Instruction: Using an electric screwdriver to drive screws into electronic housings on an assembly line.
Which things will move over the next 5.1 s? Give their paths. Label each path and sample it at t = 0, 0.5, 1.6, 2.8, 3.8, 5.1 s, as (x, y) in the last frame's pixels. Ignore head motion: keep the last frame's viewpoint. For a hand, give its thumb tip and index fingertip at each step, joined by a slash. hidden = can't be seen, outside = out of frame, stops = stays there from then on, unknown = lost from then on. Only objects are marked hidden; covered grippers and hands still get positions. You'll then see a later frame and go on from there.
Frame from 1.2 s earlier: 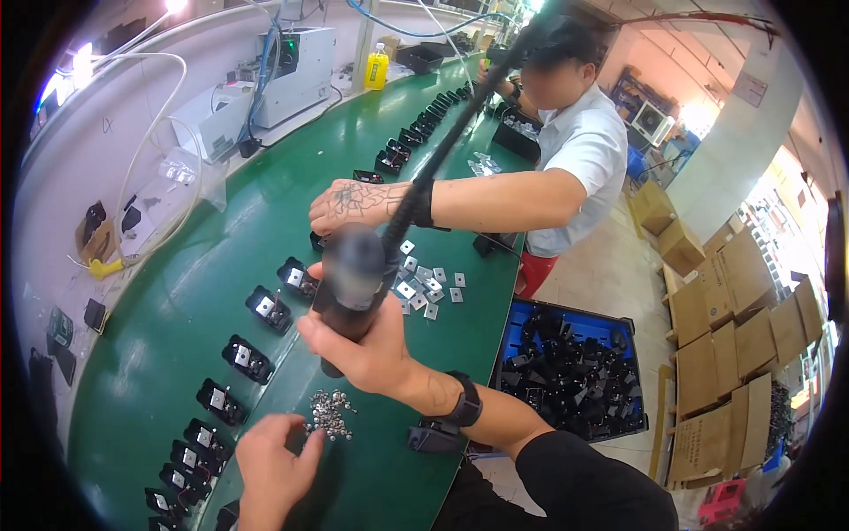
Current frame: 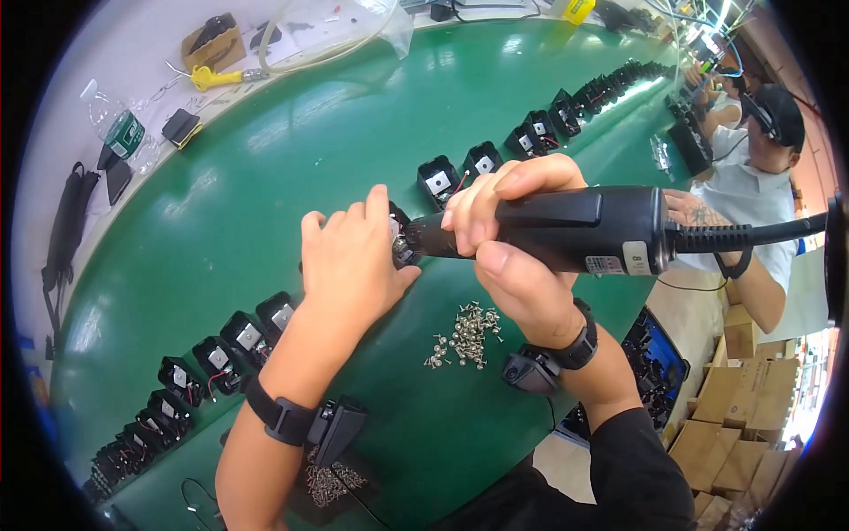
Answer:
black electric screwdriver: (544, 230) (528, 208) (420, 213) (432, 217) (721, 347) (656, 397)
small silver screw: hidden hidden hidden hidden (474, 335) (448, 338)
left hand: (407, 266)/(379, 209) (404, 263)/(387, 209) (378, 258)/(363, 241) (443, 358)/(439, 357) (464, 334)/(463, 327) (425, 306)/(432, 340)
right hand: (484, 256)/(511, 184) (459, 224)/(484, 157) (372, 237)/(380, 206) (438, 265)/(465, 227) (688, 386)/(723, 288) (678, 458)/(738, 302)

